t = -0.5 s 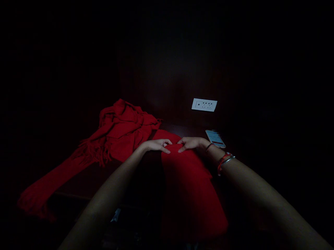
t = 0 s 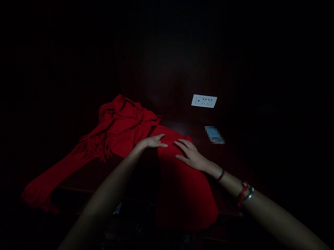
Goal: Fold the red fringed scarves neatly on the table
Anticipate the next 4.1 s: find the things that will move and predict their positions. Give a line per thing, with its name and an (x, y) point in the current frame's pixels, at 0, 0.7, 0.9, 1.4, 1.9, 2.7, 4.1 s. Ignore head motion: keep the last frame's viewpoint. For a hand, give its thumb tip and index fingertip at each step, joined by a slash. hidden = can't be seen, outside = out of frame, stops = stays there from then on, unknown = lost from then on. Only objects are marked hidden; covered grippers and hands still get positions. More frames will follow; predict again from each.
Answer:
red fringed scarf: (185, 177) (184, 177) (186, 178) (189, 177) (190, 176) stops
left hand: (167, 146)/(165, 135) (168, 163)/(171, 150) (175, 156)/(177, 144) (177, 171)/(182, 156) (178, 166)/(179, 163) (179, 180)/(185, 163) (180, 196)/(187, 174)
right hand: (177, 157)/(174, 143) (189, 178)/(182, 163) (192, 170)/(186, 158) (197, 179)/(191, 167) (209, 167)/(205, 158) (206, 186)/(201, 168) (207, 199)/(203, 174)

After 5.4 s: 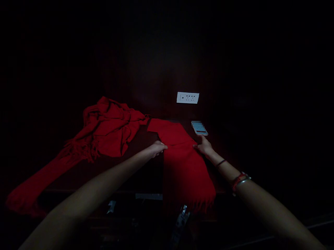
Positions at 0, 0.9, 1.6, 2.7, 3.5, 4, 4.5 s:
red fringed scarf: (184, 161) (184, 165) (182, 163) (182, 154) (179, 153) (184, 156) (186, 156)
right hand: (194, 146)/(197, 137) (180, 153)/(177, 145) (171, 135)/(172, 128) (175, 125)/(174, 123) (172, 123)/(173, 123) (174, 127)/(172, 124) (185, 129)/(186, 131)

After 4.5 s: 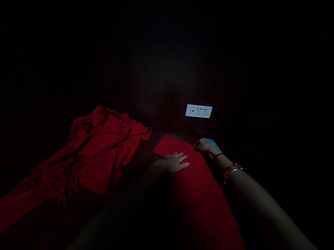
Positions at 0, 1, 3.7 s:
red fringed scarf: (198, 189) (193, 190) (238, 204)
left hand: (189, 164)/(188, 156) (170, 155)/(162, 147) (202, 146)/(197, 143)
right hand: (195, 149)/(196, 150) (175, 151)/(174, 146) (256, 178)/(246, 167)

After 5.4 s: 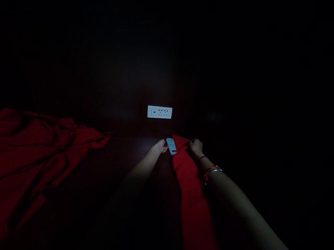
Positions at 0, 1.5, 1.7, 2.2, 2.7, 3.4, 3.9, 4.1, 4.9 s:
red fringed scarf: (192, 186) (197, 201) (197, 194) (197, 199) (198, 204) (202, 202) (205, 204) (199, 181) (199, 181)
right hand: (191, 143)/(189, 143) (181, 164)/(185, 157) (178, 164)/(184, 154) (178, 164)/(184, 153) (182, 168)/(188, 156) (193, 187)/(195, 171) (177, 183)/(182, 167) (151, 186)/(156, 170) (126, 179)/(131, 170)

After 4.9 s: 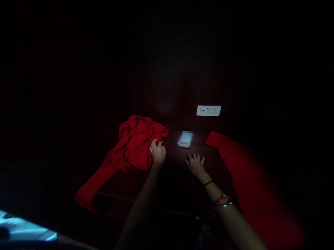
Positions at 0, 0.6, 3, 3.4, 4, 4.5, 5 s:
red fringed scarf: hidden (156, 134) (172, 126) (185, 131) (210, 142) stops
pile of red fringed scarves: (136, 144) (135, 143) (136, 147) (138, 145) (138, 145) (144, 136) (146, 128)
left hand: (161, 146)/(162, 142) (142, 146)/(138, 142) (144, 140)/(131, 138) (149, 140)/(137, 135) (116, 163)/(114, 156) (144, 150)/(139, 136) (144, 136)/(142, 127)
right hand: (186, 160)/(187, 155) (159, 144)/(159, 139) (167, 121)/(165, 121) unknown

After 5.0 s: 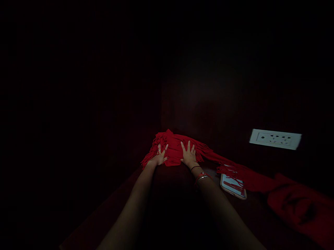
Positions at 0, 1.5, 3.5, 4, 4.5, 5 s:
red fringed scarf: (287, 194) (307, 208) (325, 189) (328, 213) outside outside
pile of red fringed scarves: (171, 149) (168, 166) (162, 167) (163, 174) stops
left hand: (167, 158)/(166, 145) (220, 189)/(215, 176) (181, 171)/(178, 156) (201, 173)/(195, 159) (205, 167)/(208, 161) (228, 208)/(235, 203)
right hand: (181, 160)/(182, 142) (283, 187)/(272, 182) outside/(322, 166) (333, 204)/(320, 184) outside unknown

